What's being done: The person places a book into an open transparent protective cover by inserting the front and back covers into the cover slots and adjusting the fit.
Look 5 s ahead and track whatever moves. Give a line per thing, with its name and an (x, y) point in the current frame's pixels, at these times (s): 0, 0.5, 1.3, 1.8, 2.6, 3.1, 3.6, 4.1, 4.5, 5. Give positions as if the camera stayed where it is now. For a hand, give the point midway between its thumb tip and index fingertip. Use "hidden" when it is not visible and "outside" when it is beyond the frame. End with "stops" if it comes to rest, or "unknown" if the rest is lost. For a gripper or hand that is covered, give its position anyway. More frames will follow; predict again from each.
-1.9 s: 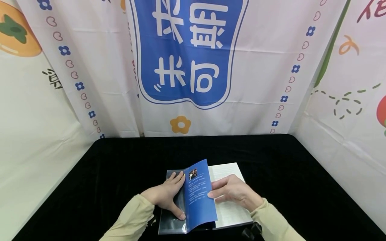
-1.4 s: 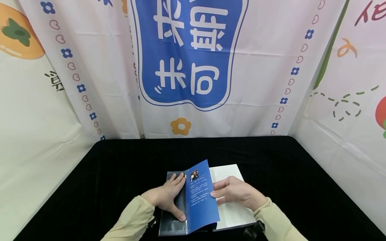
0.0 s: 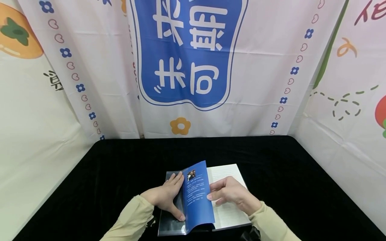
right hand: (201, 193) (201, 193) (200, 199) (201, 203) (196, 205) (195, 196) (201, 187) stops

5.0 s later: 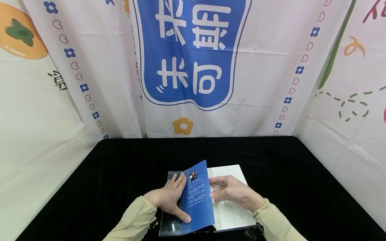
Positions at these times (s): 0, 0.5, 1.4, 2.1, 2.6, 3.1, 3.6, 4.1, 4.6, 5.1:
right hand: (204, 189) (203, 188) (202, 189) (202, 189) (201, 189) (201, 190) (200, 190) (200, 191) (201, 182) (199, 181)

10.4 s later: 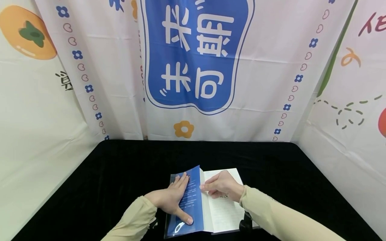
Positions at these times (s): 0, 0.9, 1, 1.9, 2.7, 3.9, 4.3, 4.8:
right hand: (197, 186) (194, 187) (194, 187) (194, 186) (194, 187) (217, 171) (218, 173) (218, 176)

